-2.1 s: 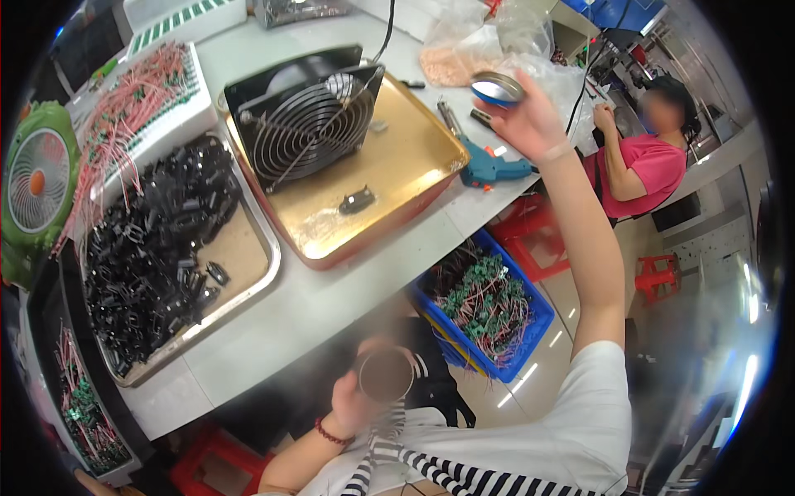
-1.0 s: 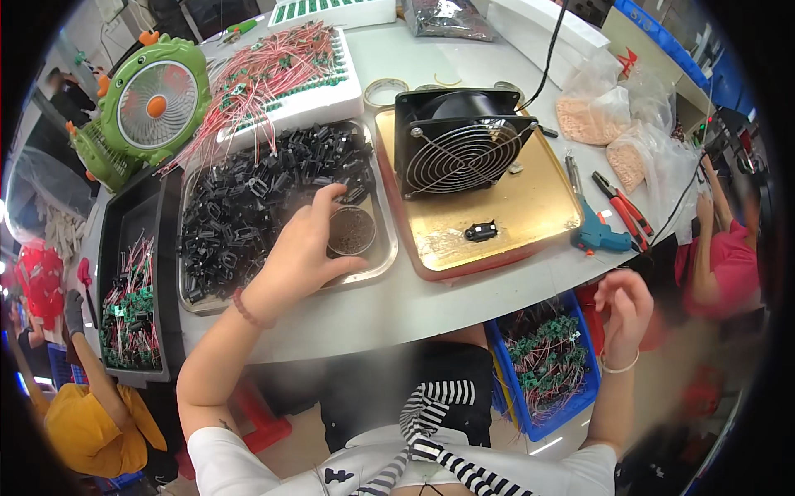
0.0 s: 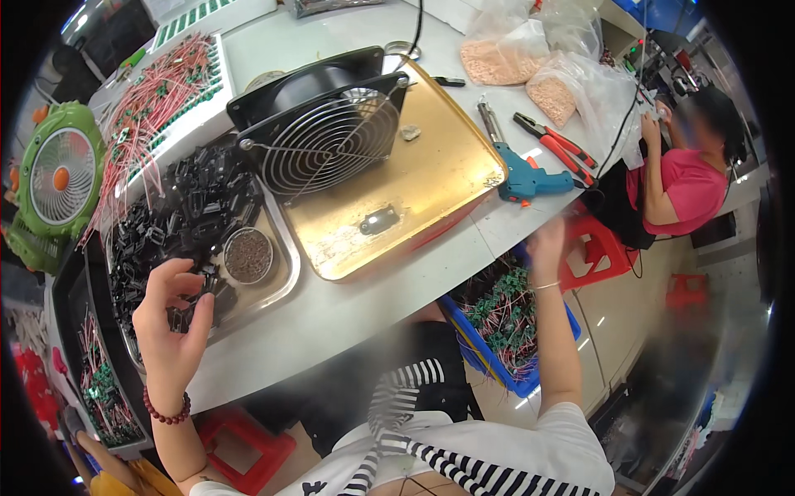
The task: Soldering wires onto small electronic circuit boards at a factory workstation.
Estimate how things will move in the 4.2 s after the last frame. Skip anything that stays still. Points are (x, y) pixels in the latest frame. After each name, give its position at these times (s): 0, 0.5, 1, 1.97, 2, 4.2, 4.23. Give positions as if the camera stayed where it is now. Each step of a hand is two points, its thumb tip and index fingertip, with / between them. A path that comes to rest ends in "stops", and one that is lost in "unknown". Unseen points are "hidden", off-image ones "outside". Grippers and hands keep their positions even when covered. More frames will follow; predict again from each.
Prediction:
teal soldering gun: (517, 172) (517, 172) (528, 185) (577, 331) (575, 330) (537, 309) (539, 310)
left hand: (203, 297)/(188, 262) (206, 298)/(196, 283) (130, 239)/(128, 229) (168, 120)/(160, 119) (166, 115)/(161, 114) (246, 321)/(234, 314) (243, 319)/(231, 313)
right hand: (536, 226)/(544, 215) (568, 206)/(595, 173) (551, 201)/(541, 167) (536, 352)/(551, 302) (536, 351)/(549, 301) (512, 341)/(518, 296) (512, 341)/(518, 296)

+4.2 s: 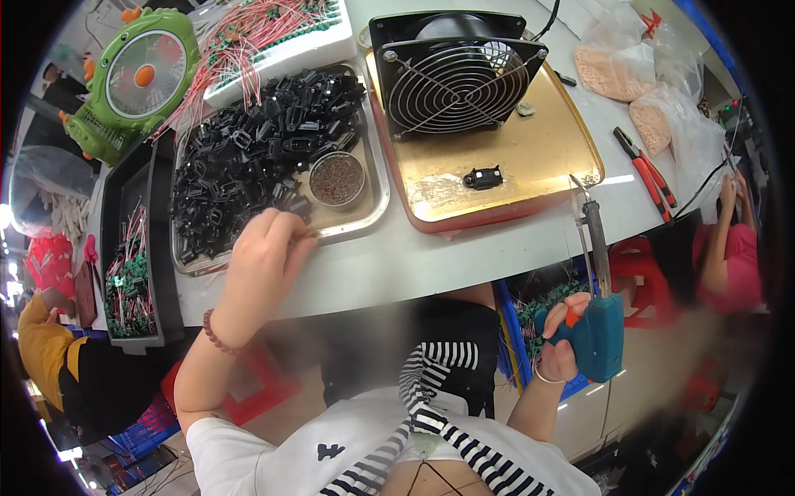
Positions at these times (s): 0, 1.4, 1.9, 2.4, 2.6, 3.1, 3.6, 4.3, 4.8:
teal soldering gun: (602, 316) (611, 315) (610, 311) (608, 310) (608, 310) (606, 309) (609, 311) (602, 311) (579, 324)
green circuit board with wires: (311, 232) (302, 195) (296, 177) (290, 177) (301, 175) (309, 181) (284, 167) (418, 161) (434, 167)
left hand: (306, 244)/(297, 234) (317, 214)/(316, 217) (319, 186)/(317, 184) (315, 182)/(311, 178) (316, 176)/(314, 170) (321, 180)/(320, 175) (313, 175)/(311, 166) (449, 160)/(443, 156) (459, 167)/(455, 165)

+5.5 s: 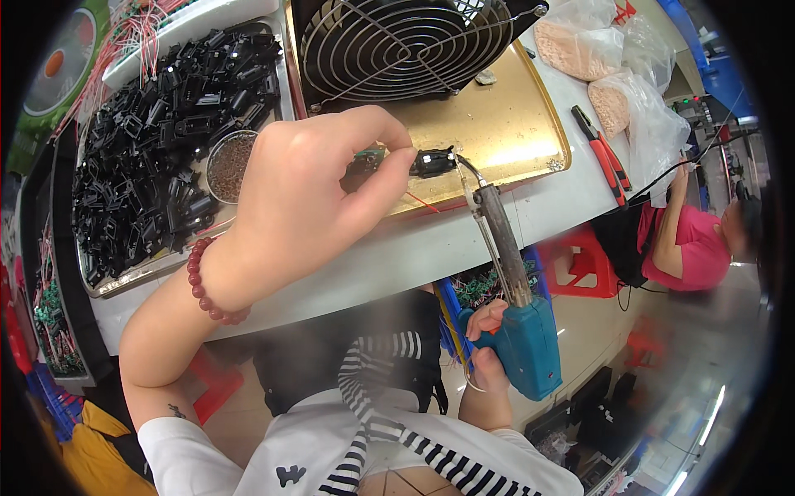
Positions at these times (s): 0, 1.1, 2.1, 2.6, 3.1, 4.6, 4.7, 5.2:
teal soldering gun: (527, 321) (532, 320) (546, 322) (552, 319) (555, 316) (523, 320) stops
green circuit board with wires: (368, 156) (380, 160) (383, 162) hidden hidden (366, 118) stops
left hand: (392, 156)/(388, 151) (395, 158)/(392, 152) (394, 161)/(391, 155) (402, 197)/(395, 185) (377, 184)/(399, 159) (373, 168)/(376, 167) stops
right hand: (481, 351)/(479, 321) (479, 340)/(482, 318) (491, 361)/(513, 301) (503, 361)/(522, 299) (507, 358)/(523, 295) (475, 342)/(480, 327) (474, 341)/(481, 327) (468, 346)/(481, 327)

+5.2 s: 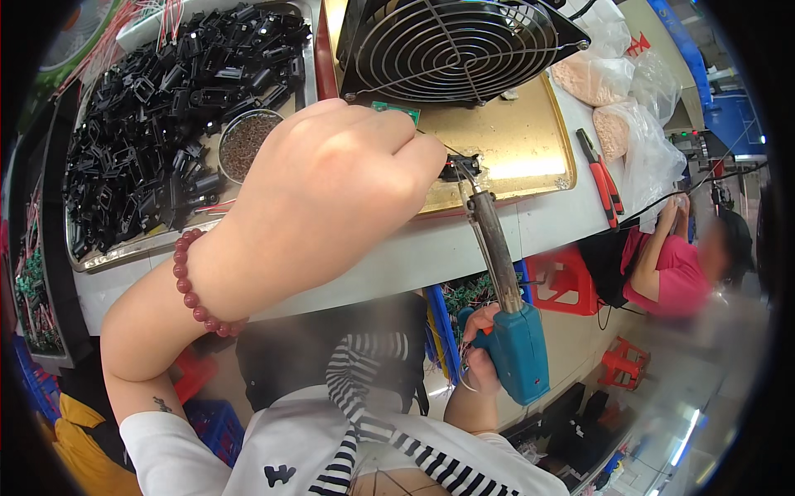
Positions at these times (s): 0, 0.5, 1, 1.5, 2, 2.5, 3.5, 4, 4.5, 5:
teal soldering gun: (517, 326) (532, 335) (548, 334) (552, 338) (551, 316) (552, 316) (544, 331) stops
green circuit board with wires: (397, 113) (396, 113) (410, 124) (90, 138) hidden (26, 253) hidden hidden hidden hidden
black plastic battery holder: hidden hidden hidden hidden hidden hidden (197, 94) (369, 129) (396, 167) (396, 180)
left hand: (395, 164)/(399, 167) (396, 165)/(397, 163) (388, 142)/(392, 111) (435, 187)/(442, 160) unknown
right hand: (460, 349)/(473, 331) (484, 362)/(506, 314) (503, 370)/(524, 314) (509, 368)/(526, 312) (510, 344)/(528, 291) (510, 344)/(529, 291) (502, 361)/(523, 305) (502, 363)/(526, 305) (501, 366)/(516, 312) (501, 361)/(515, 306)

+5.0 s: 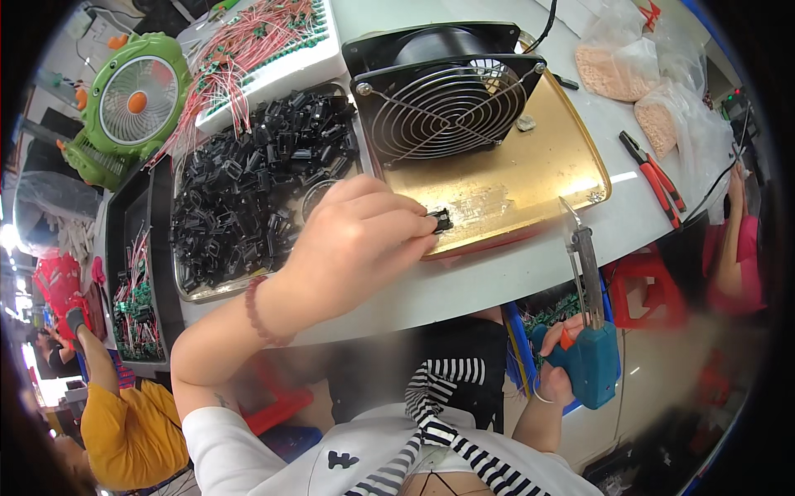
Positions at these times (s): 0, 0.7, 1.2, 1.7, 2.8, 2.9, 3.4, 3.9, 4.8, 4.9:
black plastic battery holder: hidden hidden (351, 263) (380, 283) (475, 207) stops
green circuit board with wires: hidden hidden hidden hidden hidden hidden (201, 31) (223, 169) (331, 227) (334, 223)
left hand: (418, 241)/(418, 229) (304, 164)/(307, 142) (353, 272)/(350, 255) (372, 301)/(370, 286) (292, 94)/(288, 93) (252, 67)/(246, 70) (193, 34)/(196, 35) (216, 216)/(219, 212) (341, 246)/(336, 268) (348, 244)/(343, 266)
right hand: (555, 377)/(573, 323) (556, 380)/(578, 325) (570, 375)/(583, 329) (562, 382)/(579, 326) (563, 386)/(588, 332) (563, 384)/(588, 327) (560, 378)/(585, 323) (557, 381)/(579, 322) stops

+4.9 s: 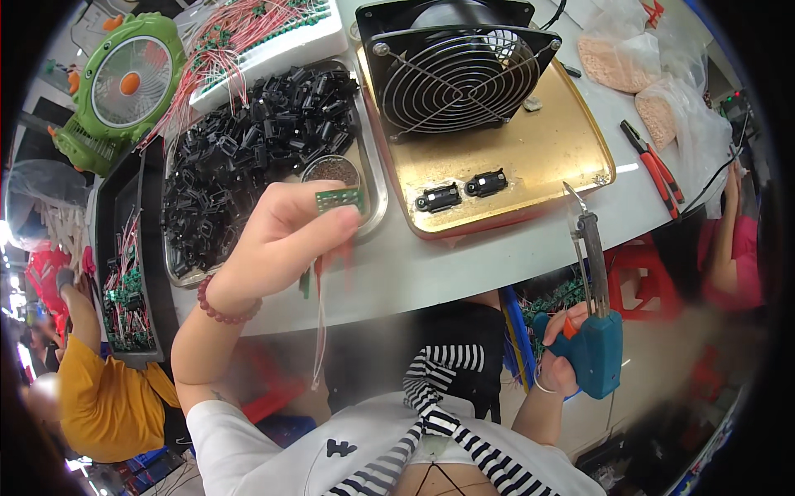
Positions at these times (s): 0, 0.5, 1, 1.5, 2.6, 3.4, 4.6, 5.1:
teal soldering gun: (600, 331) (601, 334) (602, 337) (601, 335) (597, 334) (596, 333) (545, 354) (545, 353)
green circuit board with wires: (338, 198) (354, 218) (334, 204) (349, 217) (372, 220) (364, 206) hidden hidden
left hand: (353, 220)/(347, 246) (376, 237)/(367, 253) (369, 214)/(355, 226) (384, 219)/(357, 233) (401, 247)/(401, 238) (376, 222)/(382, 211) (414, 196)/(414, 190) (417, 197)/(415, 192)
right hand: (560, 373)/(582, 311) (563, 371)/(581, 311) (560, 375)/(582, 313) (562, 374)/(579, 316) (558, 370)/(577, 308) (556, 367)/(575, 306) (496, 374)/(514, 346) (489, 374)/(506, 351)

